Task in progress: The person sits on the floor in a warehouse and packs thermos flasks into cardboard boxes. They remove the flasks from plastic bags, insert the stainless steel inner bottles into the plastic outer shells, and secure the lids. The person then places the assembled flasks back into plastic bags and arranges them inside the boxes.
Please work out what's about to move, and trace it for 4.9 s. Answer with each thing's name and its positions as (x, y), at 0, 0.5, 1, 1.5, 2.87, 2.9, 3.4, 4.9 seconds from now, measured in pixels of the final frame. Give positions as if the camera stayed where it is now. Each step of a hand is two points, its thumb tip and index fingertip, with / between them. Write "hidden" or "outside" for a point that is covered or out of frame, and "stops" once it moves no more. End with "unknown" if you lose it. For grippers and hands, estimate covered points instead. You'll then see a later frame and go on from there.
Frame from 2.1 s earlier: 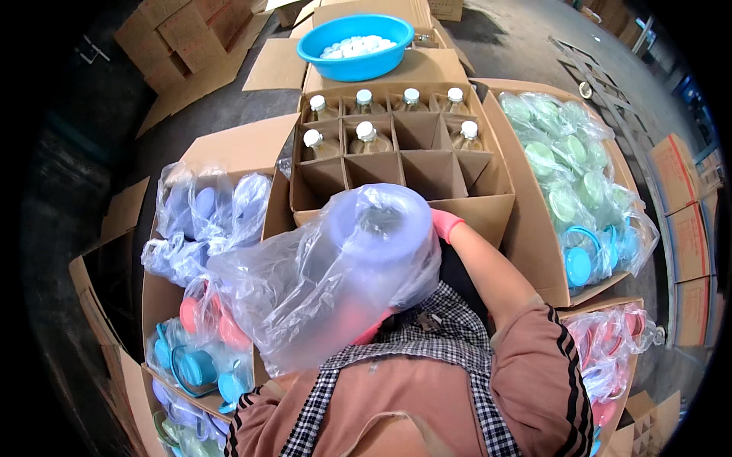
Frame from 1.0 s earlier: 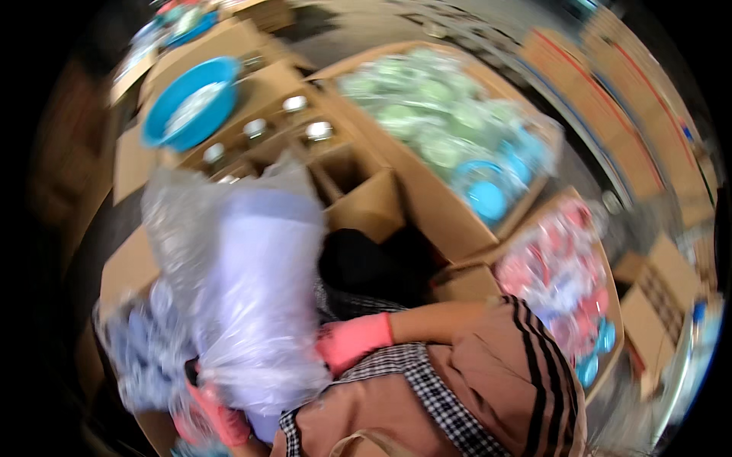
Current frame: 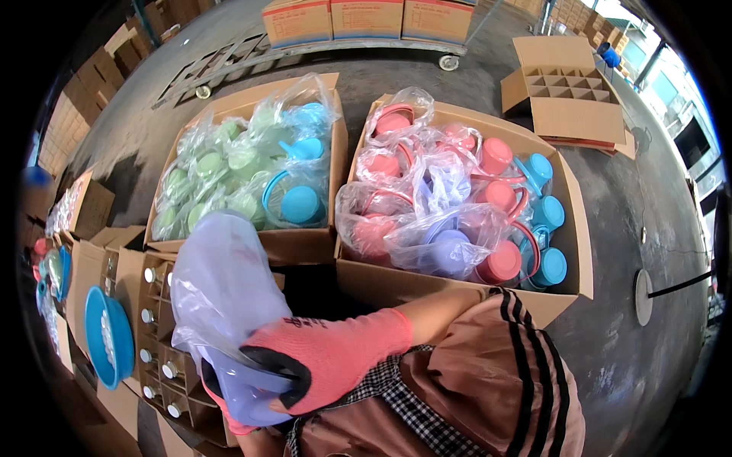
purple thermos flask: (232, 314) (223, 339) (228, 349) (244, 337) (236, 324) (237, 321) (360, 59) (461, 133)
clear plastic bag of the purple flask: (225, 297) (197, 338) (212, 352) (239, 332) (229, 311) (227, 308) (340, 46) (460, 121)
pink thermos shell: (457, 141) (457, 141) (457, 141) (460, 146) (504, 104) (514, 103) (601, 154) (551, 180)
clear plastic bag of the pink flask: (455, 137) (455, 137) (455, 137) (460, 149) (533, 92) (540, 95) (622, 134) (576, 160)
dark pink base cap with black plug: hidden hidden hidden hidden (444, 149) (448, 148) (565, 190) hidden
left hand: (235, 360)/(222, 344) (166, 429)/(140, 413) (215, 413)/(174, 401) (217, 367)/(182, 357) (180, 328)/(156, 294) (170, 322)/(144, 284) unknown
right hand: (280, 408)/(242, 362) (178, 342)/(184, 325) (217, 396)/(218, 386) (463, 174)/(464, 173) (625, 103)/(620, 102) (640, 109)/(634, 106) (692, 136)/(688, 126) (658, 162)/(654, 143)

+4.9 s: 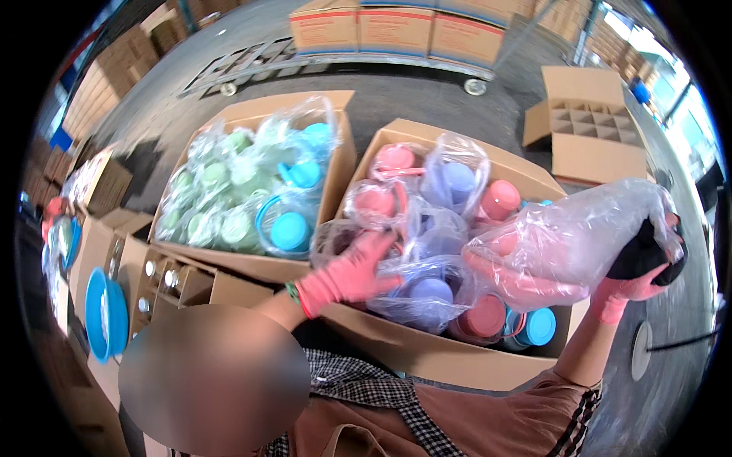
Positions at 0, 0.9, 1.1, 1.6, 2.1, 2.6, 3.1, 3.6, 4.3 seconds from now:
pink thermos shell: (538, 254) (119, 393) (127, 426) (209, 392) (218, 365) (229, 366) (245, 361) (234, 336) (227, 407)
clear plastic bag of the pink flask: (572, 234) (111, 421) (114, 449) (203, 422) (221, 416) (231, 390) (214, 400) (234, 405) (262, 447)
dark pink base cap with black plug: hidden hidden hidden hidden hidden (215, 442) (215, 440) (236, 409) (167, 442)
left hand: (401, 284)/(401, 233) (176, 389)/(151, 378) (176, 432)/(158, 421) (244, 452)/(224, 445) (250, 432)/(228, 427) (253, 421)/(226, 411) (254, 416)/(224, 404) (240, 430)/(231, 430) outside/(255, 447)

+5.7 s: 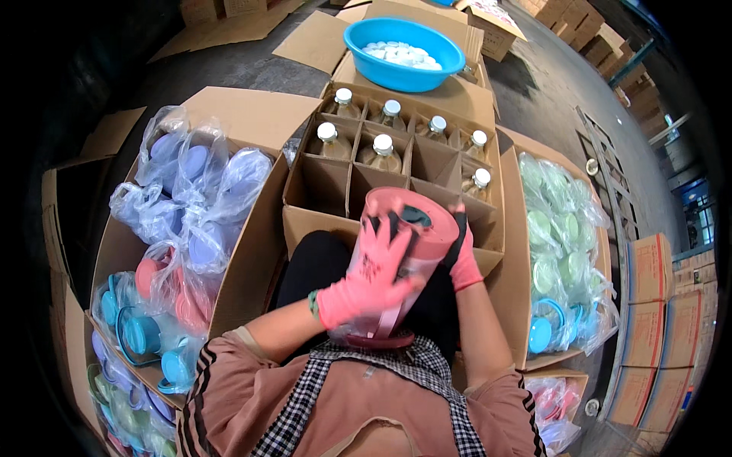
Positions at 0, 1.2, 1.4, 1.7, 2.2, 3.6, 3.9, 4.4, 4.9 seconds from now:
pink thermos shell: (383, 286) (382, 277) (382, 277) (382, 277) (382, 277) (382, 277) (382, 277) (382, 277) (378, 268)
dark pink base cap with black plug: (411, 221) (429, 204) (419, 185) (427, 186) (379, 136) (300, 161) (273, 163) (315, 188) (301, 195)
shiny steel inner bottle: (477, 187) (477, 187) (477, 187) (477, 187) (477, 187) (528, 115) (384, 98) (414, 165) (394, 201)
left hand: (409, 265)/(399, 213) (396, 233)/(391, 203) (407, 246)/(393, 209) (403, 240)/(382, 196) (356, 182)/(336, 151) (318, 149)/(346, 142) (309, 134)/(333, 124) (310, 157)/(341, 155) (318, 173)/(350, 174)
right hand: (459, 213)/(441, 207) (420, 264)/(459, 208) (404, 230)/(440, 180) (417, 202)/(438, 167) (449, 154)/(396, 186) (612, 176)/(601, 171) (453, 208)/(468, 165) (451, 176)/(449, 156) (416, 224)/(427, 201)

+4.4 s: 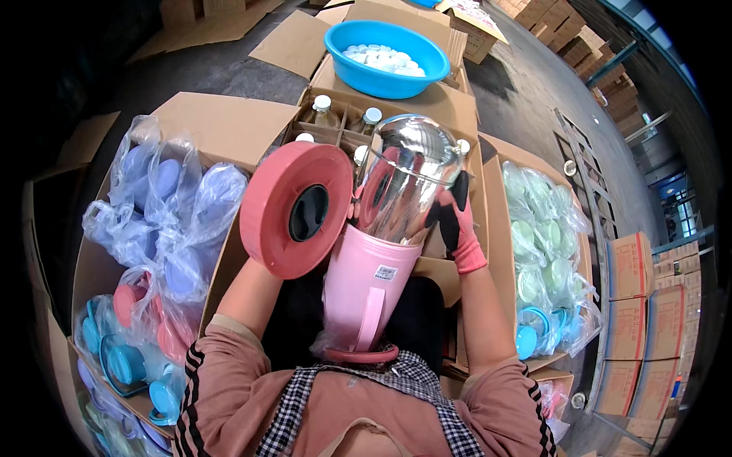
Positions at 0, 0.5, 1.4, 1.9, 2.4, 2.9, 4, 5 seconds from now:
pink thermos shell: (366, 288) (366, 290) (374, 296) (379, 300) (377, 315) (377, 320) (382, 309) (378, 320)
dark pink base cap with black plug: (297, 209) (284, 220) (396, 170) (393, 238) (396, 251) (396, 254) (394, 244) (395, 253)
shiny steel inner bottle: (403, 183) (382, 222) (381, 252) hidden hidden hidden hidden hidden
left hand: (291, 176)/(325, 173) (302, 195)/(336, 195) (349, 150)/(346, 113) (349, 229)/(359, 209) (347, 298)/(361, 240) (360, 306)/(370, 260) (353, 204)/(368, 202) (372, 303)/(382, 259)
right hand: (442, 194)/(438, 171) (405, 244)/(415, 219) (484, 147)/(432, 150) (442, 219)/(417, 218) (418, 305)/(431, 262) (413, 310)/(426, 275) (454, 224)/(432, 211) (402, 302)/(415, 272)

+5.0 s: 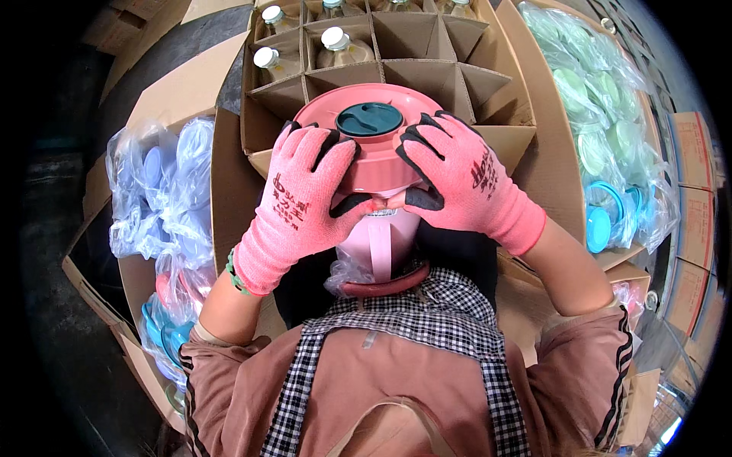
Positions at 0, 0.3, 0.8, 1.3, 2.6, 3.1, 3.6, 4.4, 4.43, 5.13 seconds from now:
pink thermos shell: (375, 228) (380, 230) (376, 222) (375, 224) (365, 208) (350, 218) (344, 232) (332, 232) (334, 234) (333, 241)
dark pink base cap with black plug: (369, 131) (369, 132) (348, 137) (349, 133) (357, 126) (352, 132) (389, 144) (403, 153) stops
left hand: (364, 206)/(349, 146) (363, 213)/(347, 147) (350, 211)/(327, 159) (356, 204)/(336, 157) (341, 188)/(319, 138) (292, 118)/(301, 98) (327, 104)/(352, 94) (363, 112)/(376, 94) stops
right hand: (404, 196)/(406, 149) (408, 201)/(405, 139) (409, 181)/(409, 131) (394, 193)/(393, 143) (391, 180)/(391, 127) (408, 115)/(400, 105) (431, 110)/(429, 90) (433, 149)/(422, 141) (443, 146)/(430, 140) (427, 161)/(417, 146)

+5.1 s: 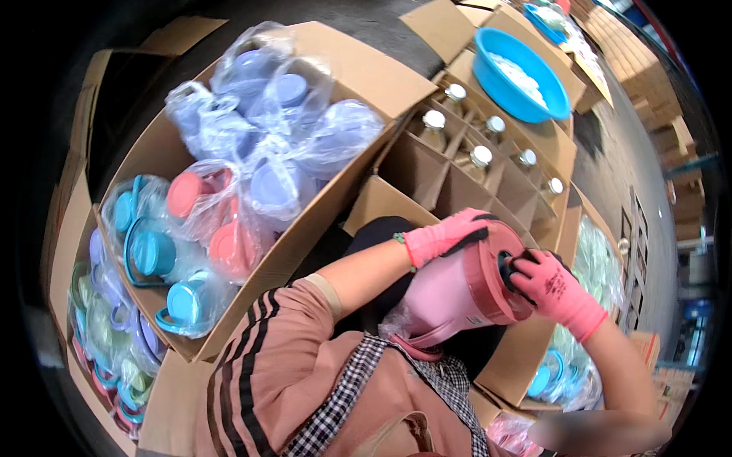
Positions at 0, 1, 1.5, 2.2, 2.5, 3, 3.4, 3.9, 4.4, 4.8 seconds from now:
pink thermos shell: (444, 297) (455, 294) (494, 313) (478, 311) stops
clear plastic bag of the pink flask: (396, 322) (396, 322) (389, 278) (447, 108) (516, 222) (551, 203) (539, 235) (543, 204) (400, 170) (520, 134)
dark pink base cap with black plug: (501, 272) (493, 262) (557, 282) (505, 251) stops
left hand: (489, 229)/(498, 226) (483, 213)/(494, 224) (362, 324)/(366, 301) (406, 272)/(420, 252) (426, 328)/(457, 303) (497, 229)/(501, 196) (478, 181)/(476, 164) (514, 73)/(527, 89) (401, 166)/(400, 162) (473, 168)/(480, 156)
right hand: (516, 288)/(516, 278) (442, 330)/(431, 330) (503, 346)/(482, 355) (513, 343)/(520, 321) (535, 269)/(544, 243) (514, 329)/(567, 270) (558, 316)/(555, 295) (530, 281)/(536, 257) (505, 218)/(503, 214) (515, 234)/(517, 228)

